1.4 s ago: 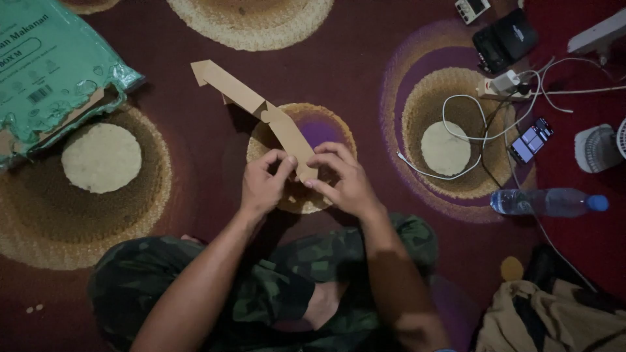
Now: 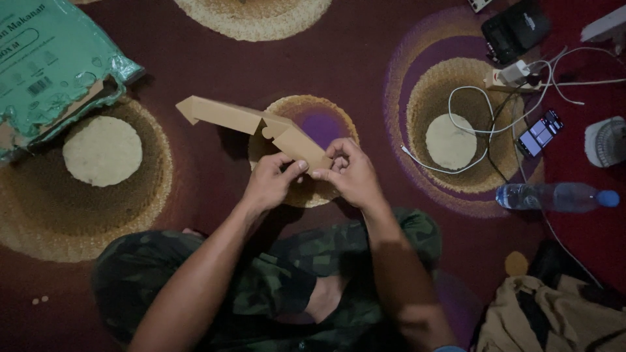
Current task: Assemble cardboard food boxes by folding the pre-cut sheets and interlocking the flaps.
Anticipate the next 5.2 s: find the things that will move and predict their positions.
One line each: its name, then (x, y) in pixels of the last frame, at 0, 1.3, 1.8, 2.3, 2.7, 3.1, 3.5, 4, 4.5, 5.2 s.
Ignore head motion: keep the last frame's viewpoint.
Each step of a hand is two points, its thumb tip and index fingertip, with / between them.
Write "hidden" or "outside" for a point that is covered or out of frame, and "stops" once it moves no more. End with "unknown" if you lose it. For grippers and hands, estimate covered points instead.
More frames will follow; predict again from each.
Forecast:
brown cardboard food box: (259, 128) (257, 123) (241, 101) (291, 125) (258, 101) (263, 116) (276, 107) (270, 106) (274, 107) (292, 124)
left hand: (303, 163)/(305, 163) (302, 168)/(299, 161) (309, 166)/(294, 171) (315, 188)/(317, 173) (291, 151)/(289, 146) (302, 171)/(289, 135) (315, 169)/(312, 153) (297, 162)/(292, 150) (301, 159)/(291, 148) (304, 160)/(302, 141)
right hand: (315, 173)/(329, 157) (313, 174)/(311, 163) (296, 196)/(300, 136) (339, 140)/(343, 121) (290, 191)/(304, 133) (293, 173)/(319, 150) (304, 171)/(325, 144) (305, 164)/(310, 156) (308, 164)/(306, 157) (325, 159)/(337, 141)

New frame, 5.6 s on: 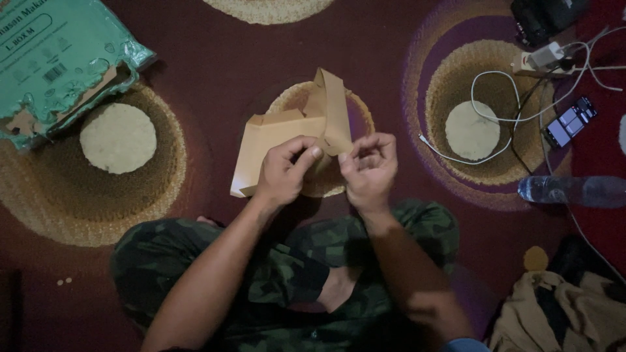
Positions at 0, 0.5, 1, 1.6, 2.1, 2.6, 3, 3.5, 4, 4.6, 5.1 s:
brown cardboard food box: (298, 132) (300, 131) (300, 133) (298, 131) (297, 137) (293, 138) (293, 139) (292, 142) (292, 149) (319, 119) (294, 112)
left hand: (318, 147)/(323, 152) (323, 155)/(324, 157) (327, 160)/(329, 161) (323, 153)/(324, 153) (322, 157)/(321, 154) (318, 149)/(311, 140) (318, 151)/(314, 142) (323, 155)/(318, 142) (320, 157)/(323, 143) (324, 174)/(322, 149) (318, 151)/(311, 142)
right hand: (341, 152)/(368, 142) (347, 150)/(367, 154) (342, 149)/(343, 147) (339, 151)/(335, 148) (339, 151)/(334, 144) (333, 156)/(343, 135) (334, 154)/(342, 136) (326, 159)/(340, 140) (331, 160)/(334, 138) (385, 128)/(381, 123) (317, 176)/(334, 124)

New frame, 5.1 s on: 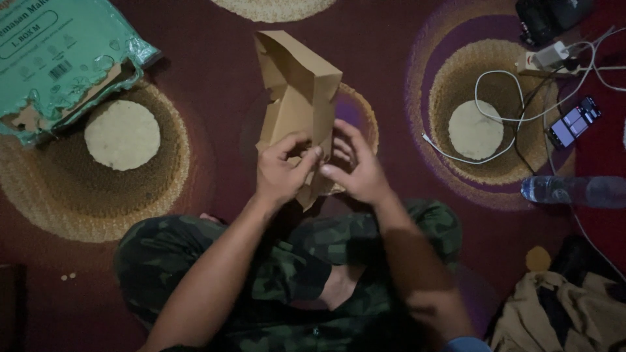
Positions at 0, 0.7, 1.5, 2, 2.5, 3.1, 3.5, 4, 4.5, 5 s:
brown cardboard food box: (298, 110) (297, 127) (304, 125) (302, 125) (306, 118) (304, 117) (300, 112) (303, 115) (308, 115) (329, 120)
left hand: (322, 148)/(315, 140) (306, 144)/(294, 156) (326, 150)/(316, 162) (324, 156)/(322, 160) (319, 159)/(316, 157) (318, 148)/(309, 165) (317, 146)/(305, 160) (317, 150)/(309, 146) (341, 181)/(328, 178) (299, 155)/(298, 153)
right hand: (320, 173)/(338, 122) (329, 169)/(329, 144) (330, 153)/(344, 153) (332, 157)/(347, 150) (330, 156)/(342, 153) (336, 162)/(351, 149) (323, 156)/(339, 125) (323, 157)/(342, 129) (415, 117)/(366, 102) (389, 149)/(389, 109)

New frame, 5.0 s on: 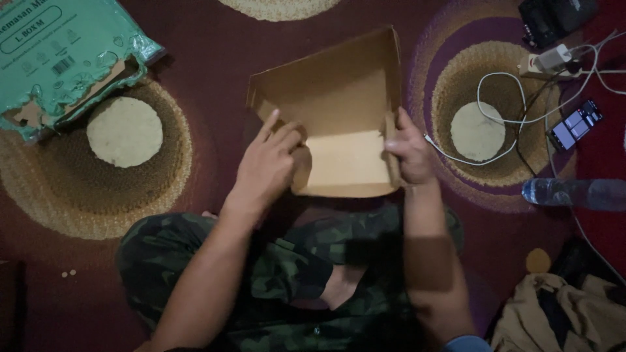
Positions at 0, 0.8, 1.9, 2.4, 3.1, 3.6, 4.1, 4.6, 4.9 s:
brown cardboard food box: (333, 119) (298, 129) (301, 133) (295, 140) (295, 140) (292, 136) (292, 126) (304, 129) (297, 131)
left hand: (303, 154)/(301, 152) (328, 177)/(339, 148) (316, 151)/(323, 138) (311, 151)/(302, 143) (313, 149)/(301, 142) (315, 152)/(308, 142) (330, 168)/(328, 142) (308, 134)/(301, 116) (312, 139)/(309, 130)
right hand: (391, 149)/(392, 110) (336, 149)/(336, 130) (332, 150)/(326, 140) (329, 159)/(322, 150) (330, 157)/(321, 148) (320, 164)/(321, 155) (328, 152)/(347, 116) (327, 151)/(343, 112) (321, 155)/(334, 124)

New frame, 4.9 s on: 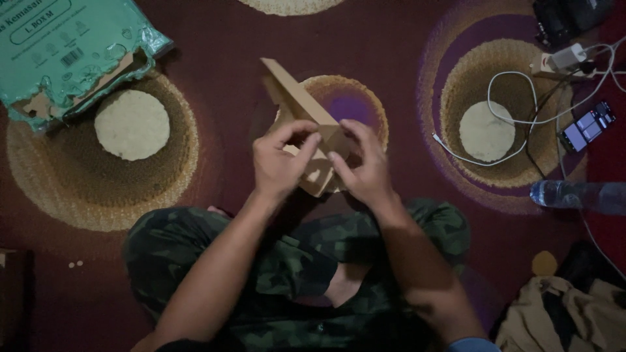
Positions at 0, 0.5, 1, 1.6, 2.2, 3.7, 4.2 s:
brown cardboard food box: (305, 127) (306, 129) (304, 132) (301, 135) (305, 152) (354, 158) (369, 159)
left hand: (321, 136)/(318, 126) (325, 137)/(326, 133) (332, 143)/(332, 145) (338, 149)/(338, 150) (336, 157)/(344, 155) (339, 145)/(341, 133) (334, 145)/(339, 138)
right hand: (329, 152)/(343, 121) (344, 147)/(352, 145) (347, 149)/(347, 146) (340, 152)/(344, 146) (339, 155)/(354, 153) (358, 143)/(368, 140) (342, 148)/(352, 148)

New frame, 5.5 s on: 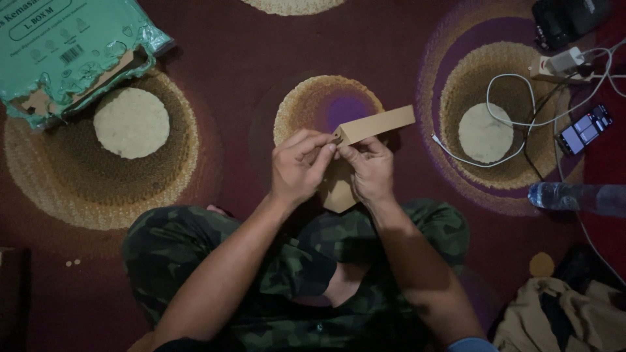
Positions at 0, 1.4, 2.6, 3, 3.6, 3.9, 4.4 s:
brown cardboard food box: (354, 156) (346, 161) (340, 166) (338, 146) (356, 106) (358, 105) (382, 117)
left hand: (333, 144)/(337, 140) (336, 150)/(340, 149) (347, 162)/(346, 131) (307, 128)/(305, 108) (306, 128)/(293, 109) (299, 126)/(285, 108) (338, 160)/(341, 143)
right hand: (340, 146)/(348, 140) (335, 149)/(340, 133) (331, 153)/(335, 138) (363, 136)/(367, 132) (387, 133)/(435, 93) (387, 136)/(435, 95) (386, 133)/(441, 89)

